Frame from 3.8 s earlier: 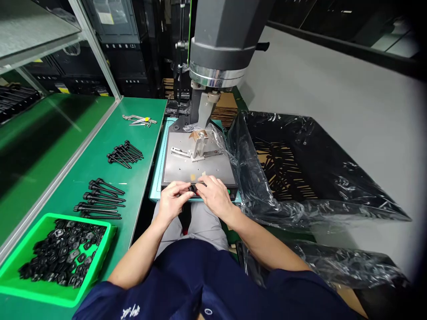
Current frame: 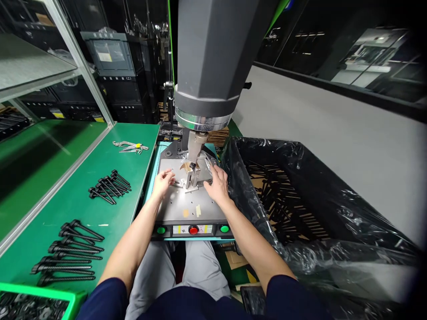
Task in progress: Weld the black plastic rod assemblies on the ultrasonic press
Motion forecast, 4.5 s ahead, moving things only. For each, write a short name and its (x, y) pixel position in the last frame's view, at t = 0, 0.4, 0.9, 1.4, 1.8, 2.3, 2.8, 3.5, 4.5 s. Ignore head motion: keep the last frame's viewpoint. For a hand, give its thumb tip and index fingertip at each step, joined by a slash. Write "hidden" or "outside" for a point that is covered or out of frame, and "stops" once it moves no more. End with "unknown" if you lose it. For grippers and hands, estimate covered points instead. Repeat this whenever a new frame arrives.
clear plastic film: (206, 164) (202, 162) (192, 168) (195, 173) stops
left hand: (175, 171)/(172, 170) (182, 153)/(185, 155) (176, 164)/(173, 159) (179, 170)/(175, 163) (178, 176)/(175, 166) (158, 214)/(147, 203) (159, 229)/(151, 215) (157, 223)/(149, 214) (175, 189)/(177, 185)
right hand: (206, 179)/(208, 165) (208, 166)/(205, 164) (206, 172)/(202, 170) (227, 217)/(232, 210) (224, 222)/(231, 210) (225, 224)/(231, 211) (225, 226)/(233, 215) (226, 228)/(232, 215) (199, 195)/(197, 189)

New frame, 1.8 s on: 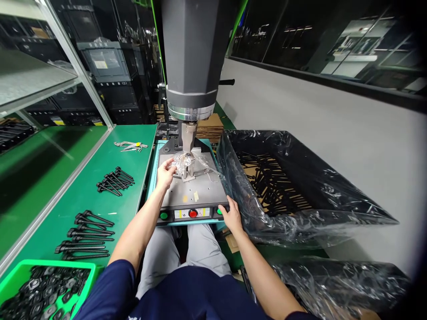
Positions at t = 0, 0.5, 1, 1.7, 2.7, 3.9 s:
black plastic rod: (187, 169) (187, 169) (187, 169) (187, 169) (187, 169) (194, 187)
black round plastic cap: (187, 161) (187, 161) (187, 161) hidden hidden (192, 186)
left hand: (177, 166)/(173, 158) (161, 200)/(150, 193) (163, 215)/(155, 204) (160, 210)/(153, 203) (174, 175)/(176, 174) (175, 186)/(175, 186)
right hand: (221, 205)/(226, 195) (221, 207)/(227, 196) (222, 209)/(229, 200) (222, 210)/(228, 200) (196, 181)/(195, 177) (189, 192)/(189, 183)

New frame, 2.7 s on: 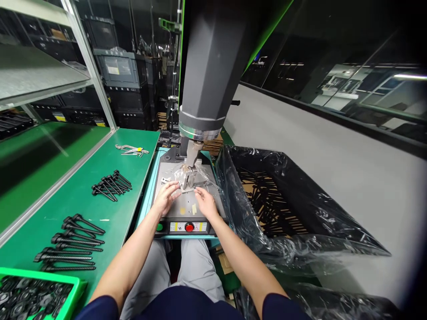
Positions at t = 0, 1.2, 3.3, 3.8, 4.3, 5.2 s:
black plastic rod: (187, 178) (194, 200) hidden hidden hidden hidden
black plastic rod: hidden hidden hidden hidden (192, 235) (168, 242)
black round plastic cap: hidden hidden hidden hidden (132, 248) (163, 237)
left hand: (176, 185)/(177, 183) (175, 196)/(174, 196) outside/(64, 319) (49, 316)/outside (137, 251)/(138, 242) (164, 244)/(164, 228)
right hand: (196, 193)/(195, 189) (190, 204)/(191, 194) unknown

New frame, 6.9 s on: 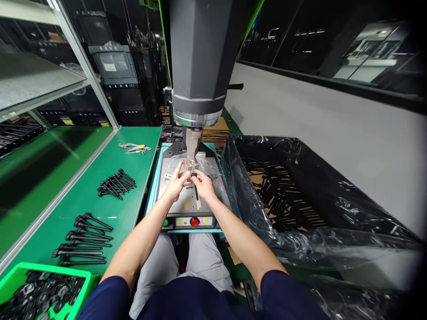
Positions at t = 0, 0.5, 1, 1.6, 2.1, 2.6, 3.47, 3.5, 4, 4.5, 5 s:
clear plastic film: (195, 166) (188, 165) (181, 159) (180, 161) (179, 162) (180, 162) (190, 172) stops
black plastic rod: (196, 188) (196, 171) (192, 169) (190, 171) stops
black round plastic cap: (193, 174) (196, 165) (192, 161) stops
left hand: (190, 172)/(181, 163) (190, 173)/(184, 163) (189, 172)/(180, 161) (187, 174)/(179, 157) (188, 174)/(181, 155) (186, 176)/(181, 158) (192, 195)/(190, 177) (193, 195)/(190, 177) (191, 199)/(189, 180) (164, 222)/(155, 211) (164, 221)/(156, 211)
right hand: (192, 177)/(193, 172) (195, 169)/(194, 161) (192, 165)/(192, 159) (194, 162)/(193, 162) (192, 162)/(192, 164) (194, 161)/(191, 163) (209, 182)/(205, 181) (209, 182)/(205, 182) (217, 204)/(212, 202) (226, 220)/(235, 210) (226, 222)/(234, 211)

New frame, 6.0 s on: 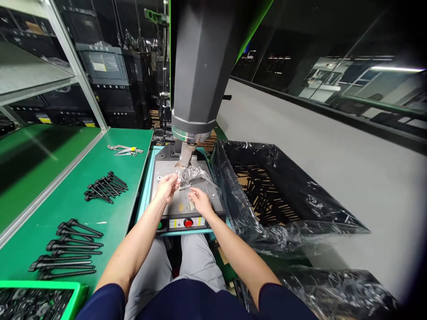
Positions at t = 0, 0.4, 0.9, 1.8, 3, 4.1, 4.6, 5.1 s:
clear plastic film: (191, 176) (182, 174) (182, 168) (186, 176) stops
black plastic rod: (183, 176) (183, 176) (187, 168) (171, 207) hidden hidden hidden hidden
black round plastic cap: (186, 165) (186, 165) (189, 162) (171, 196) hidden hidden hidden hidden
black round plastic cap: hidden hidden hidden hidden hidden (96, 274) (121, 258) (143, 244)
left hand: (179, 174)/(176, 175) (180, 172)/(177, 173) (177, 165)/(174, 166) (175, 222)/(175, 221) (56, 291)/(58, 286) (98, 275)/(107, 257) (148, 255)/(154, 245) (144, 246)/(150, 236)
right hand: (191, 193)/(189, 189) (191, 173)/(191, 170) (189, 162)/(188, 159) (174, 196)/(174, 191) unknown

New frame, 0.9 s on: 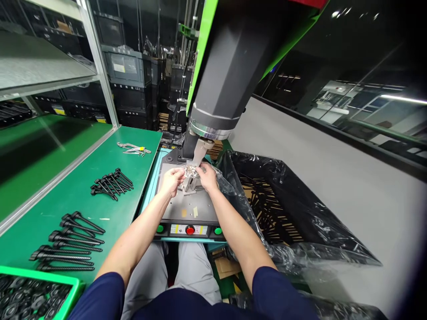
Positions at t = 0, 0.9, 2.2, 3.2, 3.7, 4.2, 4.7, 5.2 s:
clear plastic film: (191, 173) (193, 182) stops
black plastic rod: (196, 173) (179, 212) hidden hidden hidden hidden hidden hidden
black round plastic cap: (198, 168) (180, 200) hidden hidden hidden hidden hidden hidden
black plastic rod: hidden hidden hidden hidden hidden (210, 264) (170, 252) (177, 258)
black round plastic cap: hidden hidden hidden (97, 273) (124, 259) (147, 247) (164, 248) (173, 250)
left hand: (186, 169)/(183, 170) (180, 228)/(179, 227) (54, 286)/(56, 281) (100, 274)/(109, 256) (152, 259)/(157, 250) (149, 249)/(154, 239) (164, 256)/(164, 241) (172, 257)/(172, 241)
right hand: (197, 167)/(197, 165) (181, 201)/(180, 196) unknown

